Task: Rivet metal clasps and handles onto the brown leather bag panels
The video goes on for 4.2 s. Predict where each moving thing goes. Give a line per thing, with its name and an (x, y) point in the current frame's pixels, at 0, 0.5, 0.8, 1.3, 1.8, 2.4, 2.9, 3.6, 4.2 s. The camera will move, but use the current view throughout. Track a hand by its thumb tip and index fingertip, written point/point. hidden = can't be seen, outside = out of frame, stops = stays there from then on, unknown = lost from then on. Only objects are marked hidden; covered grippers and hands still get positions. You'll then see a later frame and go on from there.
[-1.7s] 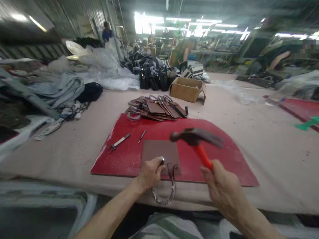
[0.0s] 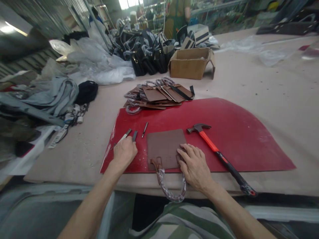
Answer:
claw hammer with orange and black handle: (216, 150) (216, 150) (216, 150) (216, 150) (216, 150) (216, 150) (215, 151) (222, 151) (213, 160)
thin round silver punch: (145, 130) (147, 126) (139, 127) (149, 141) (160, 149) (163, 151) (166, 153) stops
left hand: (134, 143)/(132, 142) (148, 129)/(145, 129) (141, 127)/(140, 130) (152, 141)/(151, 138) (165, 152)/(165, 152) (166, 155)/(168, 155) (167, 156)/(170, 158) stops
right hand: (181, 160)/(177, 152) (182, 159)/(178, 151) (182, 159)/(178, 151) (182, 160)/(177, 151) (181, 160)/(177, 151) (181, 160)/(177, 152) (197, 153)/(197, 144) (213, 160)/(219, 170) (209, 166)/(217, 176)

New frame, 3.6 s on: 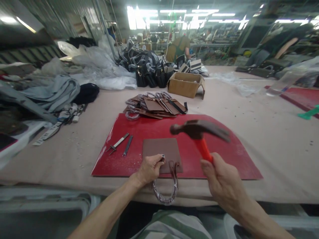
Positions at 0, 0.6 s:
claw hammer with orange and black handle: (207, 157) (200, 165)
right hand: (200, 161)/(204, 170) (197, 169)/(203, 178)

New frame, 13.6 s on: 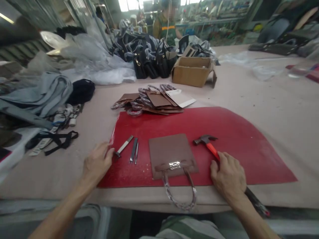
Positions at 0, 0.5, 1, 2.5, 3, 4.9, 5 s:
metal caliper: (124, 146) (124, 146) (124, 146) (122, 148) (138, 154) (148, 165) (149, 167)
brown leather bag panel with handle: (172, 156) (177, 157) (179, 158) (176, 155) (176, 155) (179, 161) (180, 162)
left hand: (112, 149)/(112, 146) (170, 172)/(172, 164) (175, 167)/(177, 165) (127, 152)/(125, 151) (146, 158)/(143, 152) (156, 168)/(156, 164) (157, 170)/(157, 166)
right hand: (215, 160)/(219, 153) (216, 162)/(220, 154) (217, 161)/(221, 154) (214, 161)/(219, 154) (215, 161)/(219, 154) (189, 190)/(182, 190) (184, 189)/(179, 196)

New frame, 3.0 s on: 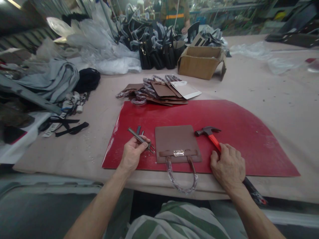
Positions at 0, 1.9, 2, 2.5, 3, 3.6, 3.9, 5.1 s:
metal caliper: (141, 139) (150, 150) (150, 152) (148, 151) (146, 150) (144, 157) stops
brown leather bag panel with handle: (177, 143) (180, 148) (180, 150) (184, 150) (184, 154) stops
left hand: (148, 143)/(145, 138) (157, 153)/(158, 150) (158, 155)/(158, 151) (156, 155)/(156, 152) (156, 154)/(155, 151) (153, 161)/(153, 156) (154, 164)/(154, 159) (155, 163)/(154, 159)
right hand: (215, 151)/(220, 144) (188, 174)/(181, 174) (182, 172)/(178, 179) (168, 171)/(166, 164) (169, 171)/(167, 172) (172, 181)/(169, 173) (172, 182)/(170, 173) (173, 178)/(170, 164)

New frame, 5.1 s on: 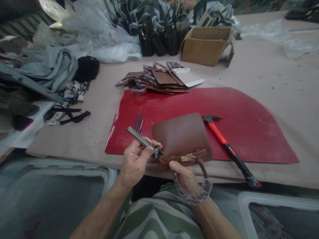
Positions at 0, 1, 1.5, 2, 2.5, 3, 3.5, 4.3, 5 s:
metal caliper: (144, 141) (146, 143) (143, 145) (141, 151) (145, 148) (145, 144) (142, 143) (140, 152) (144, 147)
brown leather bag panel with handle: (181, 141) (179, 145) (177, 143) (177, 143) (179, 140) (181, 140) (179, 141) (178, 144) (177, 147)
left hand: (153, 146)/(153, 144) (154, 146)/(153, 144) (152, 150)/(152, 146) (151, 156)/(151, 151) (154, 153)/(154, 148) (155, 150)/(154, 144) (152, 148)/(152, 145) (154, 158)/(153, 152) (154, 151)/(152, 149)
right hand: (171, 160)/(168, 149) (167, 163)/(164, 159) (169, 164)/(167, 156) (169, 165)/(166, 164) (170, 162)/(167, 160) (170, 159)/(167, 160) (171, 163)/(169, 157) unknown

